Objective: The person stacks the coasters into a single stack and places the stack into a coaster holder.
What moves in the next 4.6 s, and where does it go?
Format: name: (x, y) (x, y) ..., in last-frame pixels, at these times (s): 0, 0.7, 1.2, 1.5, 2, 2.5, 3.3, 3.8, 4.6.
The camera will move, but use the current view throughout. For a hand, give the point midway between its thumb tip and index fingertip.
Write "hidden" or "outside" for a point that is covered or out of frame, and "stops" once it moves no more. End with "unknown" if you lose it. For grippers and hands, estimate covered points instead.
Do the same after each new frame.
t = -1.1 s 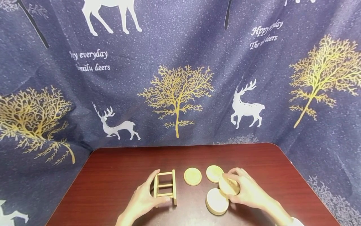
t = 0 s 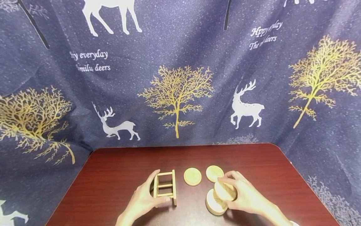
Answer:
round bamboo coaster: (226, 191) (224, 194) (222, 195) (221, 196) (219, 198) stops
right hand: (222, 192) (219, 196) (217, 197) (216, 198) (215, 200) (214, 200) (214, 203) (214, 202) (213, 193)

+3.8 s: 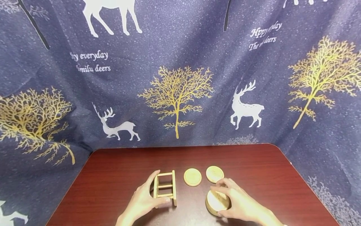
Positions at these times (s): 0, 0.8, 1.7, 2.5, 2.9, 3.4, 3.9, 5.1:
right hand: (214, 202) (213, 193) (217, 181) (217, 176) (217, 174) stops

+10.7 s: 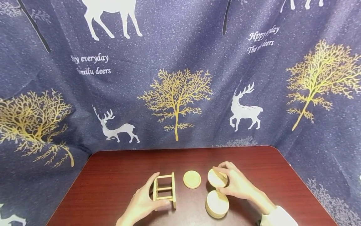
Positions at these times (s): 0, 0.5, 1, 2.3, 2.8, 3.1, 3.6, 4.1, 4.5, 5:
round bamboo coaster: (218, 178) (217, 180) (217, 182) (217, 187) (217, 190) (218, 192) (218, 195) (218, 199) stops
right hand: (215, 179) (214, 182) (214, 184) (213, 189) (214, 192) (215, 194) (215, 198) (216, 201) (215, 202) (215, 204)

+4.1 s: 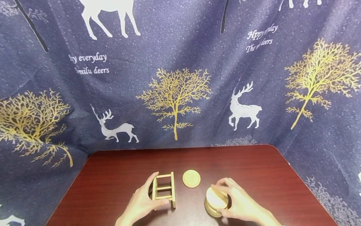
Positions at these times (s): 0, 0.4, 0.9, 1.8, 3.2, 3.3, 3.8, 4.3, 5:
right hand: (215, 201) (214, 201) (214, 204) (213, 200) (201, 185) (200, 184) (198, 181) (196, 179) (193, 178)

